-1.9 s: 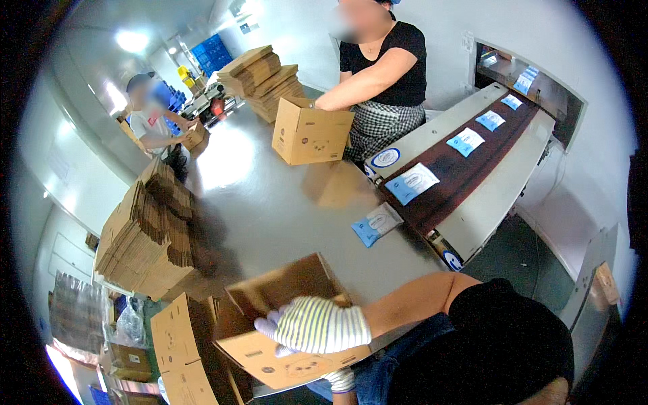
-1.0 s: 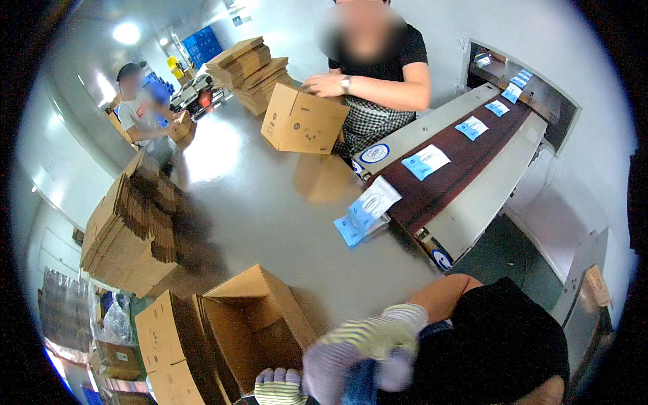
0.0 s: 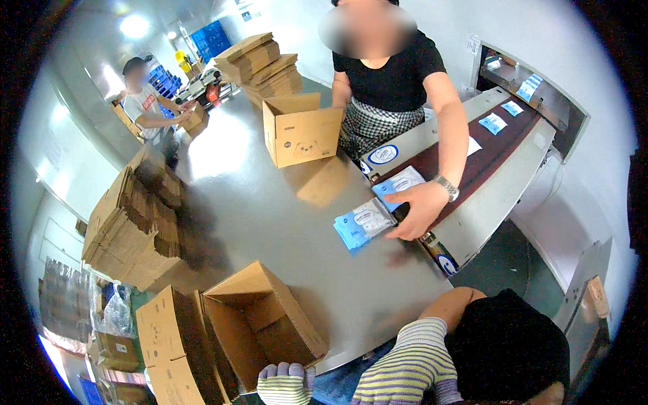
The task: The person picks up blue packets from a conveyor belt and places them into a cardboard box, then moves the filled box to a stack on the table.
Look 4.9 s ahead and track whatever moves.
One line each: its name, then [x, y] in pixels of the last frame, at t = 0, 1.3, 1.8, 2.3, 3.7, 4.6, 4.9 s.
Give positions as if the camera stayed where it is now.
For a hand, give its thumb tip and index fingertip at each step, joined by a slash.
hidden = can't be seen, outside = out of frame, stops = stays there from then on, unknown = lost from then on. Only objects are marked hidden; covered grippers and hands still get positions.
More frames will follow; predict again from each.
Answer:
brown cardboard box: [263, 324] [254, 334] [260, 326] [267, 329] stops
bunch of blue wipe packets: hidden [354, 233] [354, 233] [354, 233] [361, 244] [353, 304] [350, 304]
left hand: [308, 369]/[297, 374] [296, 377]/[285, 390] [291, 372]/[291, 378] [288, 374]/[291, 381] stops
right hand: outside [296, 374]/[305, 356] [302, 360]/[312, 348] [326, 314]/[317, 291] [367, 243]/[361, 226] [381, 337]/[367, 325] [373, 313]/[367, 289]

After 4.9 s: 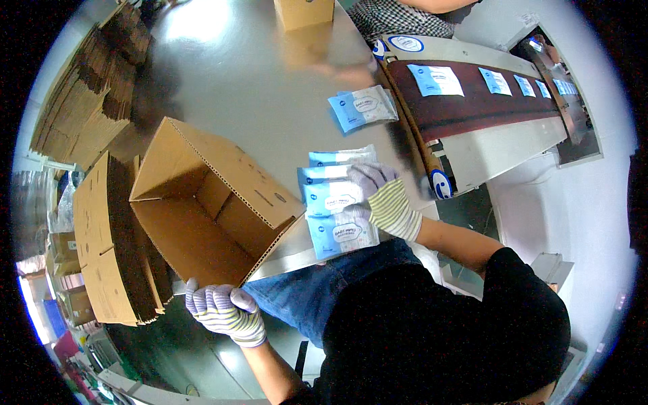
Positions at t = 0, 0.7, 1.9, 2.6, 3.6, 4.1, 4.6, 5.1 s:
brown cardboard box: [213, 205] [218, 200] [206, 218] [207, 217] [214, 212] [224, 232] [242, 226] [192, 233]
bunch of blue wipe packets: [338, 197] [338, 197] [338, 176] [346, 167] [326, 157] [216, 119] [259, 249] [237, 251]
single blue wipe packet: [334, 197] [475, 137] [475, 141] [475, 141] [475, 141] hidden hidden hidden
left hand: [228, 288]/[233, 292] [229, 283]/[230, 288] [206, 302]/[206, 301] [208, 302]/[206, 301] [218, 294]/[216, 299] [249, 295]/[243, 306] [326, 290]/[311, 314] [259, 288]/[248, 306]
right hand: [348, 213]/[349, 180] [481, 131]/[479, 127] [326, 210]/[325, 183] [345, 169]/[358, 138] [338, 189]/[314, 167] [248, 173]/[226, 127] [272, 250]/[257, 240] [348, 126]/[336, 109]

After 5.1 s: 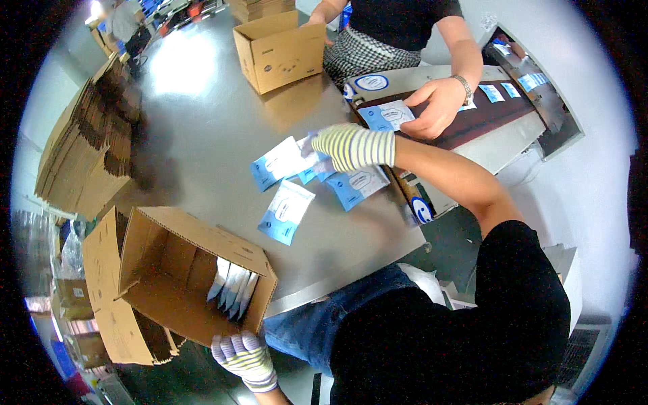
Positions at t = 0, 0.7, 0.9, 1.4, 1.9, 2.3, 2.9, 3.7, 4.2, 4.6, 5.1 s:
brown cardboard box: [194, 273] [199, 267] [196, 270] [200, 266] [198, 266] [194, 272] [197, 277] [232, 286] [235, 283] [243, 281] [238, 276]
bunch of blue wipe packets: [287, 212] [312, 254] [349, 201] [362, 231] [414, 117] [355, 150] [353, 206] [241, 297] [236, 275] stops
left hand: [257, 321]/[248, 336] [259, 316]/[250, 332] [257, 316]/[244, 334] [254, 314]/[247, 335] [256, 313]/[247, 336] [254, 319]/[244, 337] [259, 331]/[255, 343] [297, 336]/[297, 338] [303, 339]/[290, 339] [305, 345]/[288, 342] [300, 344]/[282, 340]
right hand: [320, 170]/[308, 156] [324, 252]/[318, 238] [369, 206]/[356, 187] [372, 239]/[363, 219] [417, 124]/[400, 108] [354, 165]/[348, 142] [357, 183]/[335, 193] [246, 297]/[222, 282] [353, 172]/[342, 151] [386, 114]/[383, 101] [385, 113]/[376, 102]

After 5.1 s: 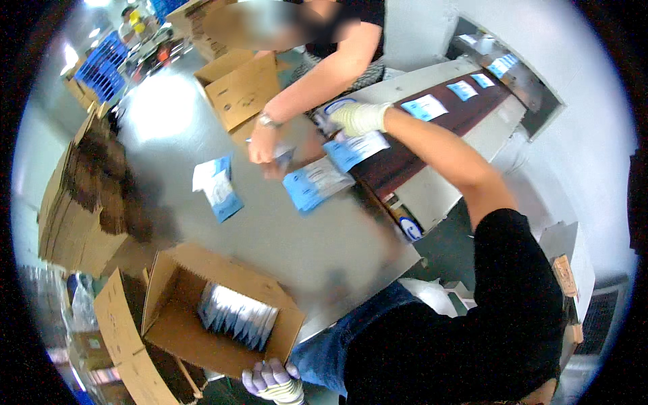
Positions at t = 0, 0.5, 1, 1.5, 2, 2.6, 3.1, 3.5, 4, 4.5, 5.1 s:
brown cardboard box: [221, 310] [224, 312] [211, 316] [217, 327] [204, 324] [138, 84] stops
brown cardboard box: hidden hidden [130, 350] [130, 350] [130, 350] [125, 345] outside [264, 319] [233, 331] [240, 322] [192, 335]
bunch of blue wipe packets: [317, 183] [312, 195] [332, 247] [196, 271] [201, 294] hidden hidden hidden hidden hidden hidden
left hand: [289, 361]/[276, 359] [282, 359]/[273, 361] [292, 361]/[280, 363] [297, 350]/[284, 356] [270, 367]/[256, 370] [185, 398]/[162, 396] outside outside outside/[184, 401] [228, 349]/[215, 335] [203, 400]/[185, 380]
right hand: [344, 140]/[335, 131] [319, 196]/[318, 188] [339, 263]/[323, 243] [241, 294]/[206, 274] [303, 355]/[279, 339] [200, 278]/[175, 250] [255, 303]/[241, 273] [258, 208]/[257, 190] [238, 294]/[228, 243] [227, 283]/[220, 245] [230, 341]/[209, 261]

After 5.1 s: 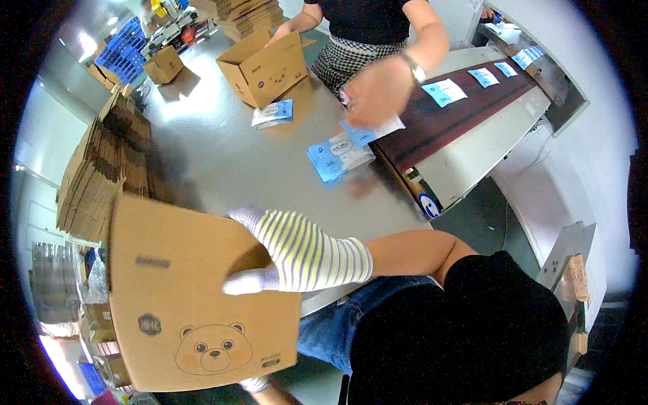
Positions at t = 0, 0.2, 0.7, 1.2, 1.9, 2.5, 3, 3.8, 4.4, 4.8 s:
brown cardboard box: [202, 296] [232, 270] [246, 287] [221, 271] [215, 274] [216, 276] [221, 274] [220, 273] [219, 265] [245, 281]
bunch of blue wipe packets: hidden hidden hidden [337, 159] [337, 159] [337, 159] [337, 159] [347, 215] [259, 270] [282, 293]
left hand: [207, 360]/[193, 342] [256, 331]/[254, 313] [238, 347]/[217, 333] [270, 322]/[255, 327] [242, 341]/[246, 340] [237, 342]/[245, 342] [238, 336]/[245, 338] [241, 338]/[247, 341] [285, 337]/[280, 340] [320, 344]/[305, 344]
right hand: [233, 293]/[221, 223] [232, 311]/[225, 274] [271, 310]/[266, 275] [275, 328]/[274, 306] [267, 317]/[274, 303] [270, 311]/[262, 294] [342, 131]/[336, 122] [369, 224]/[353, 197] [297, 287]/[267, 263] [301, 304]/[286, 291]

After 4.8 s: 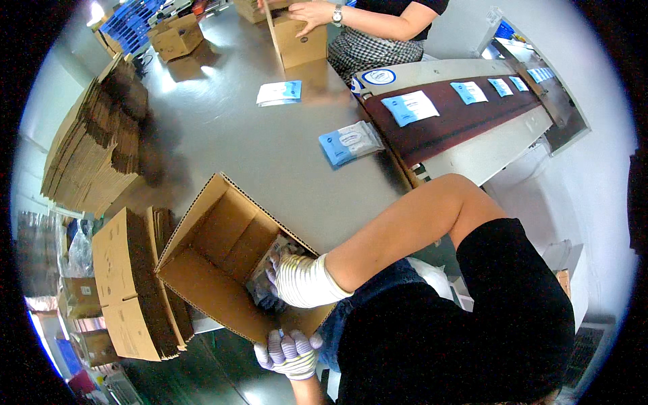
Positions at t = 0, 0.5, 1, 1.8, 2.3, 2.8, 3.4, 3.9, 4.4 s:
brown cardboard box: [241, 261] [237, 264] [234, 258] [232, 261] [226, 258] [234, 262] [230, 263] [237, 263] [235, 262]
bunch of blue wipe packets: [350, 143] [350, 143] [350, 143] [346, 155] [222, 238] [232, 246] [243, 258] stops
left hand: [312, 335]/[295, 334] [291, 342]/[277, 333] [282, 339]/[269, 329] [281, 338]/[273, 331] [292, 329]/[284, 326] [334, 312]/[315, 317] [312, 333]/[294, 327] [295, 334]/[283, 326] [293, 333]/[286, 329]
right hand: [291, 291]/[275, 277] [284, 262]/[263, 228] [333, 129]/[334, 115] [356, 153]/[346, 144] [277, 272]/[213, 220] [231, 278]/[216, 268] [292, 299]/[259, 276] [352, 145]/[348, 126] [358, 114]/[353, 102]

